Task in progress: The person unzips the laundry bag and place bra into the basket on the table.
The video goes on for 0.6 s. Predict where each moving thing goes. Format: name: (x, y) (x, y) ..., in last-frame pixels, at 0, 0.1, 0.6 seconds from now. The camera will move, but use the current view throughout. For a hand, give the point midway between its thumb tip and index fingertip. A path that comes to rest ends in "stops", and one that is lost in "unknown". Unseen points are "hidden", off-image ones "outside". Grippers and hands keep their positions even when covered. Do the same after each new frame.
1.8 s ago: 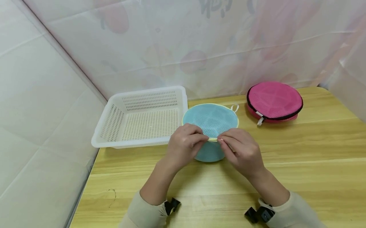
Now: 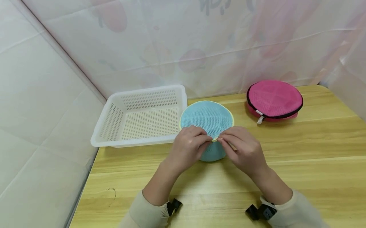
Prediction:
left hand: (218, 142) (218, 141) (210, 137)
right hand: (225, 140) (227, 138) (233, 133)

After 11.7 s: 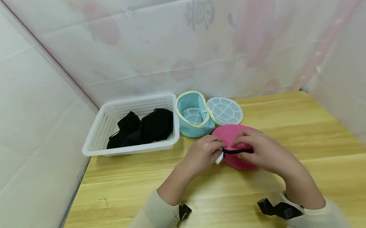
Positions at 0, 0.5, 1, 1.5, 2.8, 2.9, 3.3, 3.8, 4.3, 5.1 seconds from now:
pink mesh laundry bag: (238, 146) (235, 145) (237, 145) (237, 145) (227, 145) (226, 145) (223, 144) stops
left hand: (230, 149) (222, 143) (223, 145) (221, 144) (220, 142) (219, 142) (216, 141) (220, 141) (216, 140) (214, 135)
right hand: (240, 154) (223, 148) (222, 151) (221, 145) (223, 141) (223, 140) (228, 138) (225, 137) (230, 132) (239, 125)

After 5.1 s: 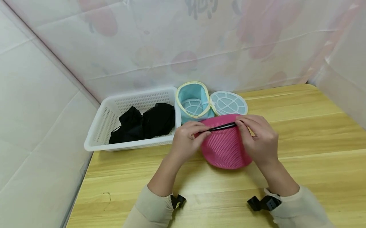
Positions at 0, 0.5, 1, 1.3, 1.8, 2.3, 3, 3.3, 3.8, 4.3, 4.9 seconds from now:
pink mesh laundry bag: (226, 141) (225, 144) (223, 143) (226, 142) (225, 147) (223, 147) (223, 146) (219, 149) (217, 146) (215, 148) (212, 147)
left hand: (217, 131) (226, 134) (220, 132) (216, 130) (226, 131) (224, 132) (225, 131) (226, 131) (217, 130) (227, 129) (224, 129)
right hand: (243, 121) (226, 131) (236, 123) (244, 120) (228, 130) (232, 126) (235, 124) (231, 126) (242, 119) (229, 126) (233, 123)

